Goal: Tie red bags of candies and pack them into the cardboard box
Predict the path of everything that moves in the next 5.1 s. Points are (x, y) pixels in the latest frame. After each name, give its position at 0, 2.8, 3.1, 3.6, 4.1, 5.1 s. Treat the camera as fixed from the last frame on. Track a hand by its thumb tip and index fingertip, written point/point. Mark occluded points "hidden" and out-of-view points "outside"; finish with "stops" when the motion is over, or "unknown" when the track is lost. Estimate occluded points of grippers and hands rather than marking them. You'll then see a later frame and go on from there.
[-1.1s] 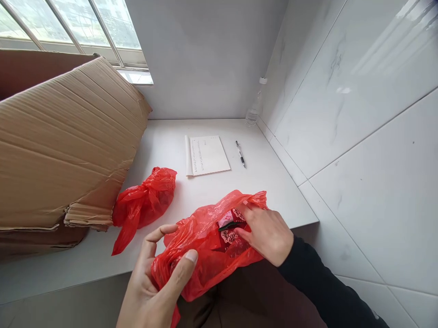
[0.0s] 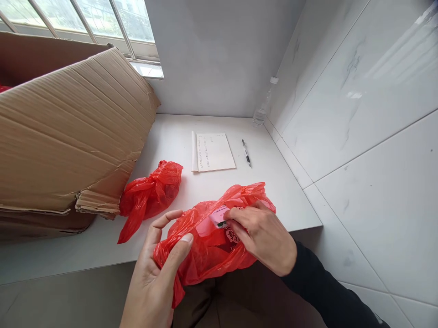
open red plastic bag of candies: (205, 244) (213, 240) (214, 242) (218, 241) stops
dark red candy packet: hidden (237, 222) (231, 235) (230, 229) (231, 228) (235, 222)
left hand: (196, 233)/(181, 213) (201, 238)/(183, 217) (203, 236)/(187, 218) (210, 233)/(197, 218) (206, 233)/(193, 218) unknown
right hand: (233, 220)/(226, 223) (221, 268)/(215, 278) (238, 231)/(235, 234) (248, 238)/(239, 235) (245, 241)/(239, 238) (241, 217)/(240, 217)

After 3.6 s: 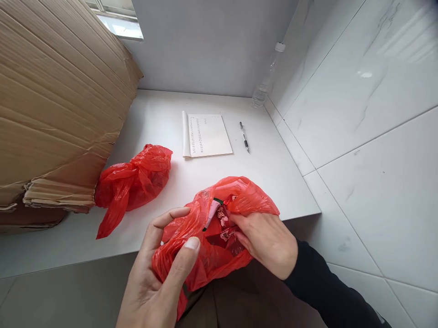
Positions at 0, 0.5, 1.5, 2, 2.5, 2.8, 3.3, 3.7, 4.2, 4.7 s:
right hand: (244, 230)/(234, 227) (241, 233)/(234, 230) (238, 210)/(236, 209) (234, 208)/(222, 198) (218, 229)/(212, 217) (216, 220)/(211, 214) (250, 207)/(235, 201) (246, 214)/(231, 203) (245, 212)/(233, 197) (245, 206)/(232, 197)

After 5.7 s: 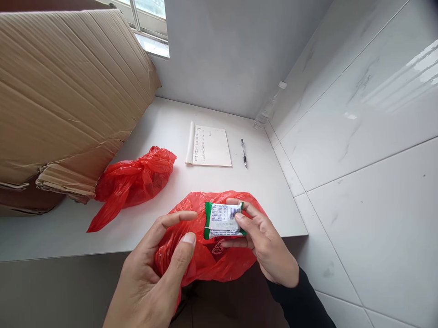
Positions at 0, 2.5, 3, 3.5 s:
open red plastic bag of candies: (209, 241) (209, 233) (211, 231) (215, 228)
red candy packet with round white logo: hidden (230, 215) (227, 209) (241, 226)
right hand: (237, 211)/(228, 201) (232, 226)/(233, 209) (234, 209)/(234, 210) (237, 208)/(232, 211)

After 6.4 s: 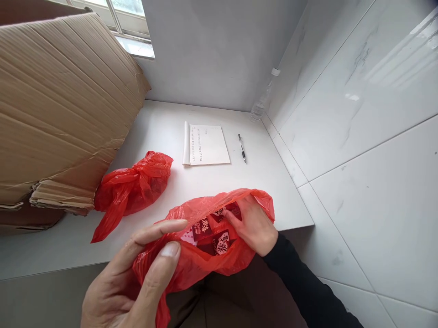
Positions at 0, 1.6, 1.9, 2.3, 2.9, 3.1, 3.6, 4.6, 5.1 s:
open red plastic bag of candies: (205, 239) (218, 236) (234, 199) (231, 165) stops
knotted red plastic bag of candies: (134, 187) (134, 187) (134, 187) (140, 185) (149, 230) (146, 236) (145, 237) (149, 240) (107, 270)
right hand: (228, 209)/(229, 205) (234, 212)/(230, 210) (238, 186)/(241, 174) (200, 205)/(184, 193) (186, 208)/(182, 200) (166, 221)/(160, 217) (170, 214)/(167, 216) (205, 225)/(203, 216) (180, 249)/(177, 247)

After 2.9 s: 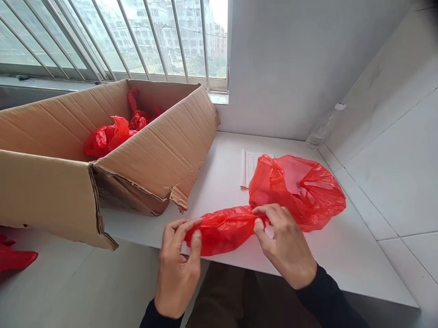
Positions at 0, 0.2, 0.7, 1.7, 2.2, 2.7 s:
knotted red plastic bag of candies: (224, 230) (223, 234) (222, 235) (234, 237) (210, 249) (212, 248)
left hand: (199, 232)/(200, 215) (211, 231)/(213, 221) (204, 227)/(204, 222) (214, 231)/(213, 220) (184, 250)/(188, 233) (202, 248)/(183, 232)
right hand: (257, 220)/(252, 212) (241, 226)/(236, 222) (245, 222)/(242, 222) (296, 239)/(298, 231) (255, 254)/(251, 251) (250, 263)/(246, 249)

